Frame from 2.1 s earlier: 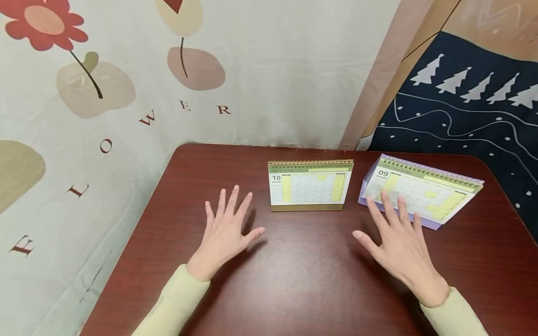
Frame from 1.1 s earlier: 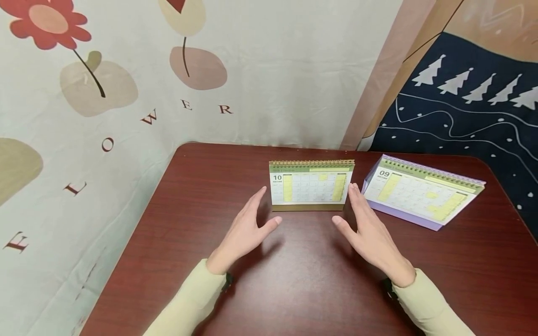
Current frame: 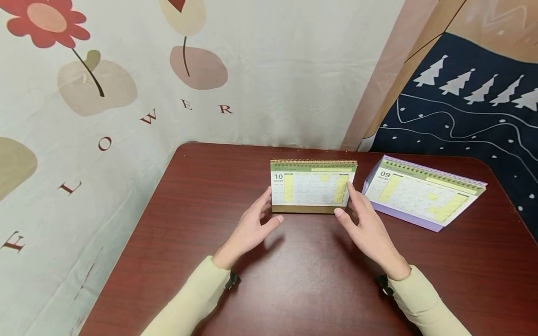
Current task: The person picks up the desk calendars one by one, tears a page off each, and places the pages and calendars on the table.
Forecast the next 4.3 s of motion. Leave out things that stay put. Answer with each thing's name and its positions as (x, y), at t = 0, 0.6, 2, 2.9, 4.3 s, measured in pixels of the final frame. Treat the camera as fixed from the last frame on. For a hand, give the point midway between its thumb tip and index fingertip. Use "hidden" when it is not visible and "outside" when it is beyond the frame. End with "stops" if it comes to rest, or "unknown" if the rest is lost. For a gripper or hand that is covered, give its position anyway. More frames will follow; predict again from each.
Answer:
desk calendar with brown base: (312, 187) (318, 186) (322, 187) stops
October calendar page: (313, 185) (319, 184) (322, 183) stops
left hand: (269, 201) (270, 202) (274, 204) (275, 206) (279, 207)
right hand: (336, 196) (342, 196) (346, 197) (317, 205) (307, 201)

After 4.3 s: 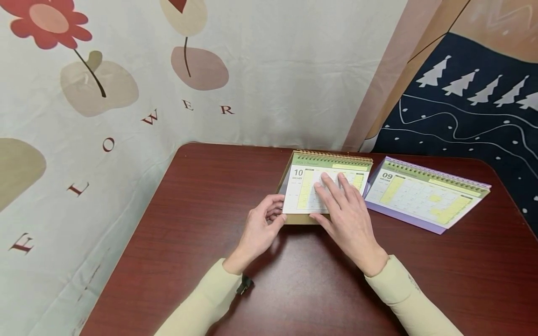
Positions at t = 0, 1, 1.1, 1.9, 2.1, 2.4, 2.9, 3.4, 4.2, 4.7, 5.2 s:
desk calendar with brown base: (325, 189) (324, 188) (324, 187) (324, 187) (325, 188) (325, 188) (317, 186) (316, 188) (315, 191) stops
October calendar page: (327, 186) (325, 186) (326, 186) (326, 184) (327, 184) (326, 182) (323, 177) (323, 176) (329, 170) (336, 167) (342, 163)
left hand: (280, 208) (278, 208) (277, 207) (279, 207) (279, 208) (279, 206) (275, 205) (272, 205) (270, 204) stops
right hand: (308, 202) (307, 207) (307, 209) (314, 209) (317, 209) (321, 209) (332, 200) (336, 188) (351, 175) (356, 163) (358, 152)

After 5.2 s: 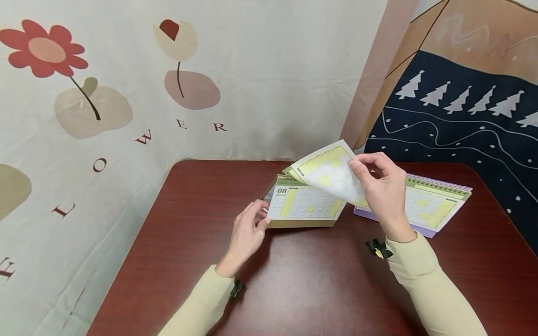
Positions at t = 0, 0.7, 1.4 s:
right hand: (345, 161) (350, 155) (352, 152)

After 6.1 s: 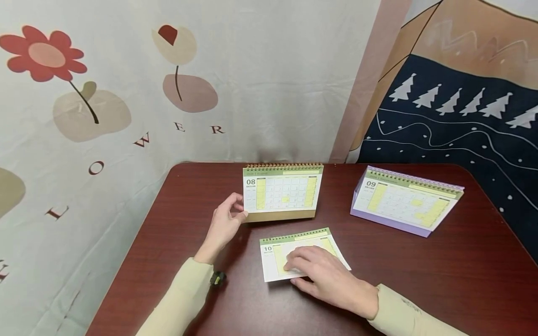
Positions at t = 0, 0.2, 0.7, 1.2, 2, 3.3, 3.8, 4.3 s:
desk calendar with brown base: (282, 192) (282, 192) (281, 192) (278, 191) (265, 197) stops
left hand: (239, 209) (239, 209) (238, 207) (237, 205) (224, 211) (214, 203) (254, 211) (320, 212)
right hand: (283, 277) (281, 281) (281, 294) (274, 294) (313, 244) (457, 189) (453, 187) (452, 185)

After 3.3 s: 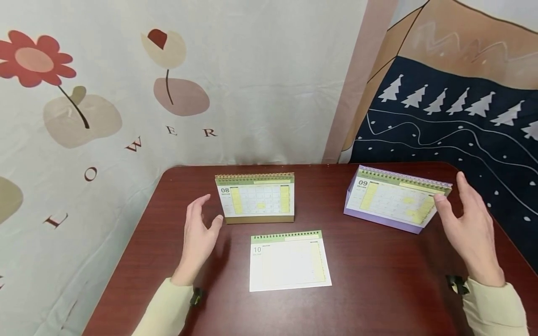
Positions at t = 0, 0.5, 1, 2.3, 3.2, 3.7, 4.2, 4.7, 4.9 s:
desk calendar with purple base: (396, 199) (396, 199) (396, 199) (392, 199) (380, 202) (376, 202) stops
left hand: (207, 206) (248, 212) (313, 212) (340, 188) (333, 194) (328, 203) (324, 202) (324, 207) (325, 209)
right hand: (445, 186) (442, 184) (441, 183) (433, 184) (427, 184) (422, 184) (419, 184) stops

